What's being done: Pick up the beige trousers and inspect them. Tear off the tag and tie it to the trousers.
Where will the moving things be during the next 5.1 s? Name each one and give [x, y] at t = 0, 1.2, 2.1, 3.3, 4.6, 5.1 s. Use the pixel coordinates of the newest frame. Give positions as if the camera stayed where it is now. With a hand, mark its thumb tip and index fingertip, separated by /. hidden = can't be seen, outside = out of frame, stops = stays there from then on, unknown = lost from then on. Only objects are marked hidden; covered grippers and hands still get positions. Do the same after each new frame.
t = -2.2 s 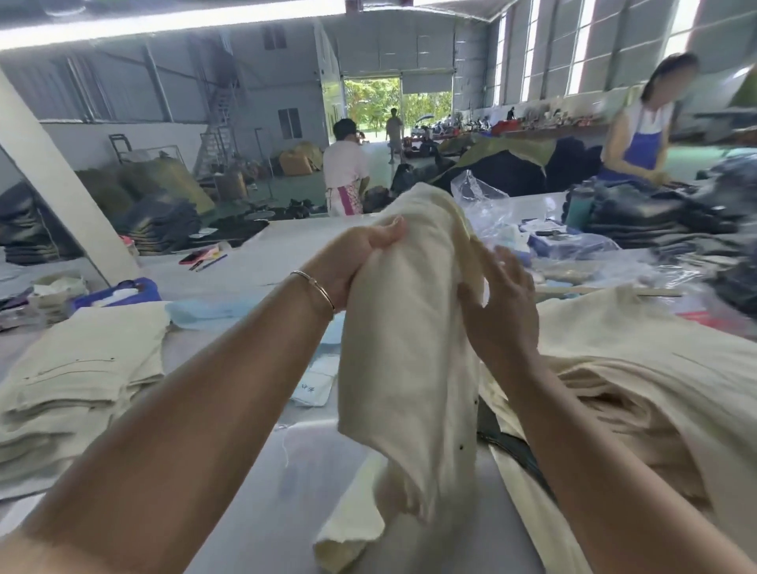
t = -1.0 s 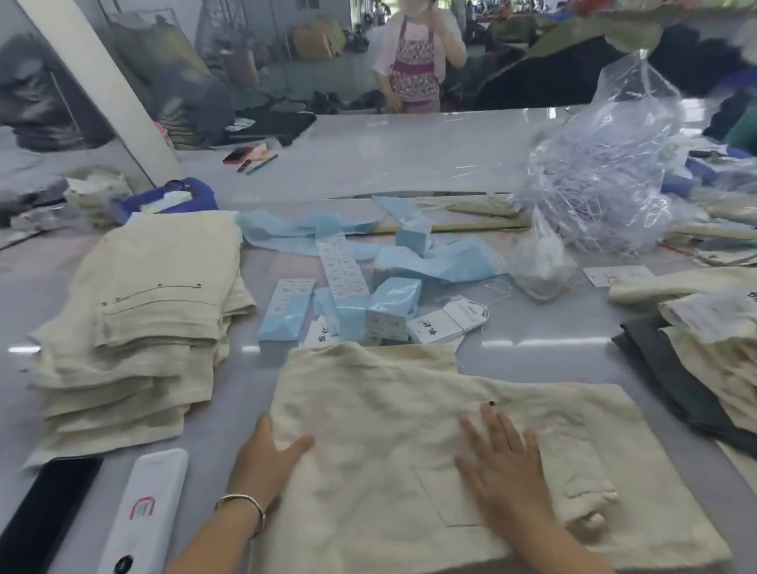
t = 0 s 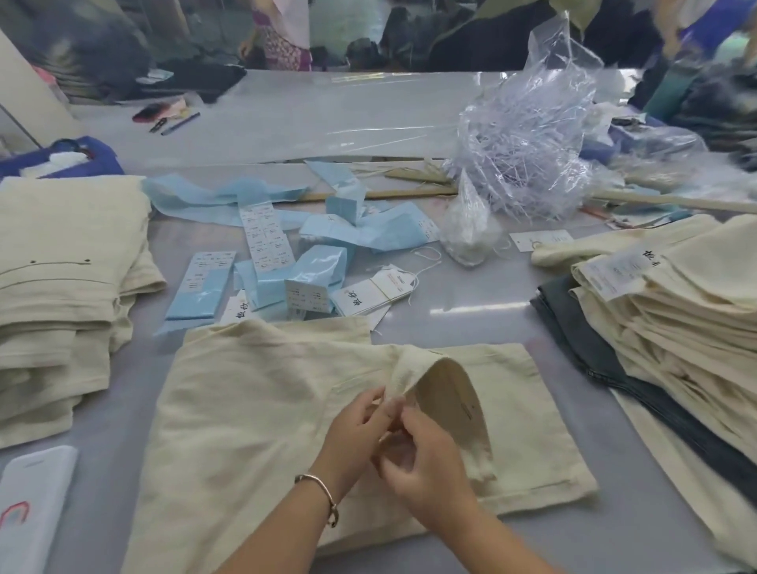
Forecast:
beige trousers: [337, 438] [312, 453] [318, 435] [327, 418] stops
blue sticker backing sheet: [201, 286] [201, 286] [201, 286] [196, 286] [195, 298] [190, 297]
left hand: [409, 402]/[404, 400] [416, 412]/[443, 404] [449, 429]/[437, 434] [155, 292]/[148, 311] [159, 262]/[170, 254] [157, 249]/[163, 249]
right hand: [376, 451]/[378, 433] [485, 411]/[469, 403] [471, 414]/[476, 424] [196, 362]/[210, 355] [167, 260]/[173, 247] [163, 253]/[166, 249]

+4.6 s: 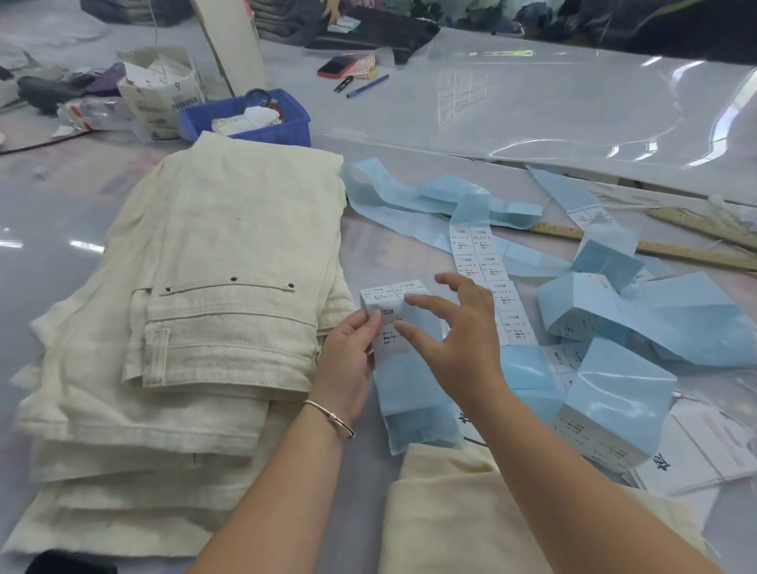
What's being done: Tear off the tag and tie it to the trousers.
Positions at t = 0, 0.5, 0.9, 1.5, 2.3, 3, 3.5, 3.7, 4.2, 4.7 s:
blue sticker backing sheet: [405, 367] [408, 373] [402, 346] [404, 362] stops
small white size sticker: [389, 331] [391, 334] [460, 352] outside outside outside outside outside outside outside
white hang tag: hidden hidden hidden hidden [665, 454] outside outside outside outside outside
banded stack of white tags: [698, 447] [698, 447] [698, 447] [698, 447] [725, 449] outside outside outside stops
left hand: [381, 313]/[398, 305] [384, 294]/[397, 301] [379, 287]/[386, 306] [740, 546]/outside outside outside outside outside outside outside
right hand: [399, 319]/[407, 297] [399, 309]/[404, 304] [488, 366]/[479, 343] outside [682, 495]/[664, 423] [746, 512]/[750, 457] outside outside outside outside

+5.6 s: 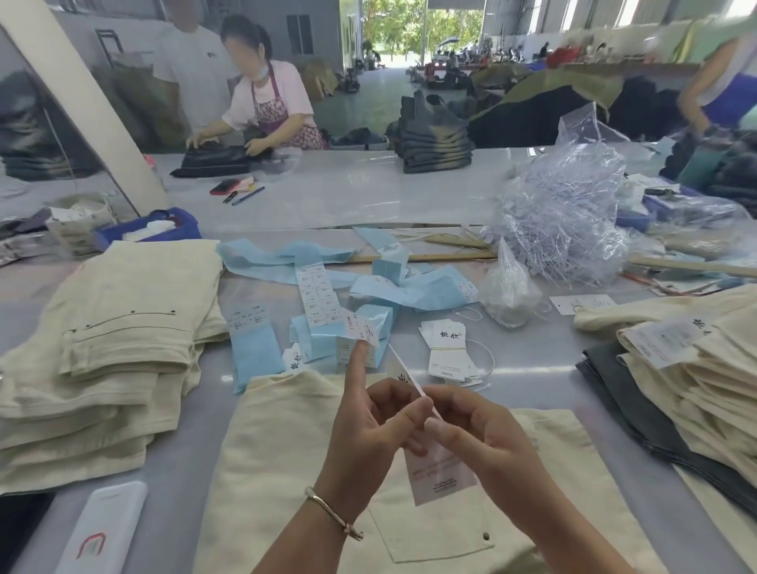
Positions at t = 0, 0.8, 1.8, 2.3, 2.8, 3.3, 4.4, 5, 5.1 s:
small white size sticker: [361, 328] [349, 325] [355, 343] [359, 316] [360, 308] [360, 301] [372, 295] [349, 283] [363, 289]
white hang tag: [432, 450] [416, 442] [400, 421] [415, 424] [418, 418] [411, 412] [429, 422] [425, 384] [428, 380]
left hand: [432, 404]/[368, 329] [421, 389]/[356, 327] [390, 363]/[340, 314] [415, 364]/[361, 317] [424, 364]/[365, 311] [397, 354]/[365, 303] [437, 376]/[379, 295] [377, 348]/[362, 296] [369, 346]/[369, 308]
right hand: [429, 425]/[410, 397] [419, 398]/[427, 415] [398, 374]/[407, 394] [400, 372]/[405, 402] [413, 373]/[420, 399] [408, 362]/[415, 388] [421, 353]/[420, 387] [435, 356]/[422, 342] [430, 367]/[418, 334]

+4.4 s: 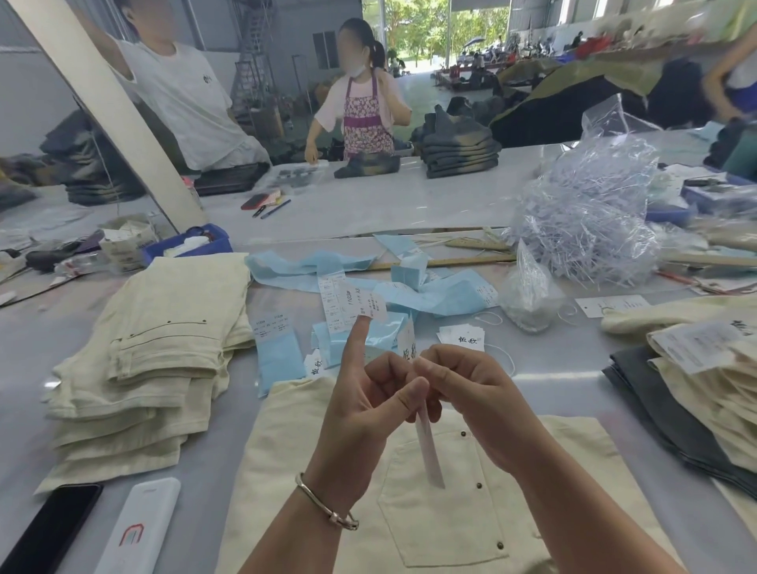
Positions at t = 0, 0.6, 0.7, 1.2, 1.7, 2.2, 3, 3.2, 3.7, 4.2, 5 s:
small white size sticker: [367, 304] [346, 293] [359, 298] [335, 273] [339, 298] [340, 289] [422, 333] [432, 350] [438, 352] [445, 345] [472, 425]
white hang tag: [423, 426] [426, 389] [429, 385] [409, 370] [403, 401] [405, 389] [443, 368] [438, 362] [441, 353] [444, 345] [472, 422]
left hand: [430, 381]/[375, 304] [374, 354]/[358, 305] [366, 353]/[365, 317] [395, 363]/[344, 285] [419, 378]/[342, 292] [412, 370]/[355, 289] [418, 344]/[419, 343] [435, 358]/[429, 357] [450, 363]/[430, 361] [458, 361]/[383, 288] [491, 417]/[487, 407]
right hand: [416, 359]/[419, 392] [436, 362]/[421, 348] [432, 372]/[418, 340] [405, 400]/[435, 297] [400, 412]/[418, 311] [407, 404]/[420, 296] [443, 397]/[445, 324] [436, 402]/[445, 318] [438, 397]/[456, 313] [438, 395]/[467, 309] [469, 388]/[494, 334]

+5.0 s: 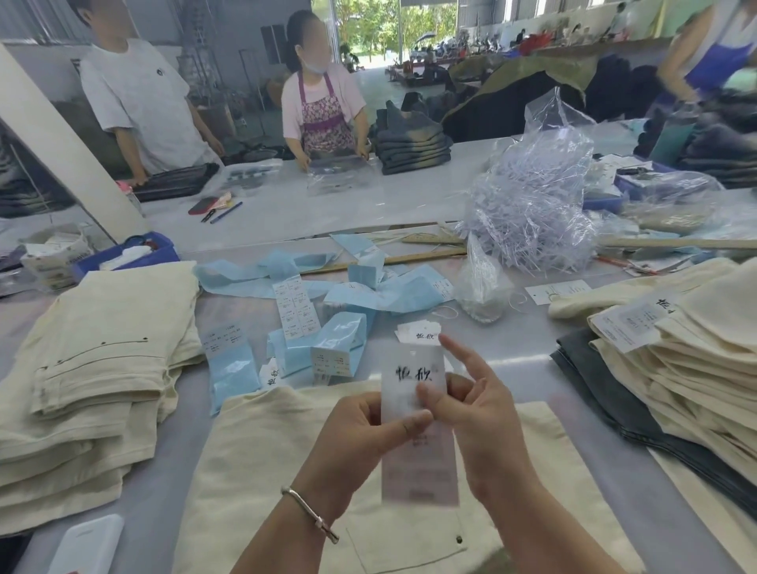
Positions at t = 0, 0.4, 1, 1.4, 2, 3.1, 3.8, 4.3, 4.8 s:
beige trousers: [378, 515] [378, 515] [378, 515] [378, 515] [378, 515] [378, 515] [378, 515] [388, 494] [390, 495]
small white size sticker: [418, 426] [433, 434] [423, 431] [416, 429] [437, 426] hidden hidden hidden hidden
white hang tag: [418, 424] [433, 435] [402, 418] [421, 421] [434, 426] [398, 437] [568, 507] [607, 485] [615, 530]
thin white tag string: hidden [466, 345] [461, 365] [474, 333] [412, 368] [406, 415] [558, 447] [513, 481] [514, 505]
left hand: [434, 417]/[432, 407] [428, 430]/[435, 414] [387, 405]/[411, 412] [414, 390]/[413, 414] [428, 392]/[421, 364] [410, 426]/[405, 410] [476, 415]/[480, 405] [516, 513]/[515, 501] [504, 499]/[507, 502]
right hand: [414, 389]/[436, 333] [462, 391]/[454, 372] [456, 378]/[457, 374] [473, 333]/[477, 335] [416, 370]/[416, 373] [399, 428]/[403, 434] [528, 403]/[532, 413] [512, 470]/[513, 472] [519, 515]/[525, 522]

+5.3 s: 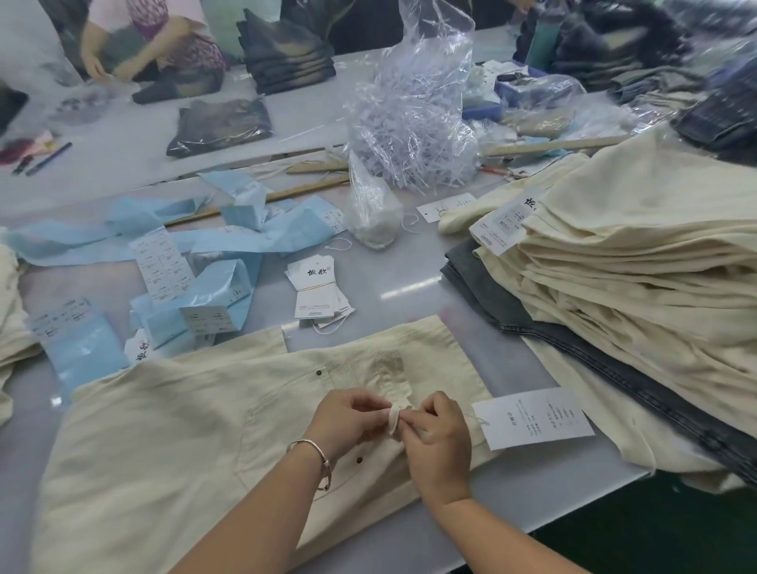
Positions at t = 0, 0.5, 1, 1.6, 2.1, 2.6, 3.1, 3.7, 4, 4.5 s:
beige trousers: [272, 444] [299, 437] stops
white hang tag: [532, 418] [517, 412] [493, 403] [485, 376] [452, 390] [442, 402] stops
thin white tag string: [399, 414] [411, 411] [408, 402] [412, 392] [425, 383] stops
left hand: [392, 417]/[392, 411] [374, 370]/[376, 373] [382, 364]/[381, 356] [396, 387]/[399, 387] [420, 384]/[423, 383] [415, 376]/[419, 377] [415, 379]/[415, 384] [415, 376]/[418, 382] [412, 381]/[418, 383] [419, 381]/[414, 384]
right hand: [399, 417]/[402, 423] [457, 425]/[439, 380] [472, 400]/[450, 400] [438, 410]/[431, 406] [433, 385]/[434, 387] [420, 370]/[421, 369] [420, 377]/[419, 376] stops

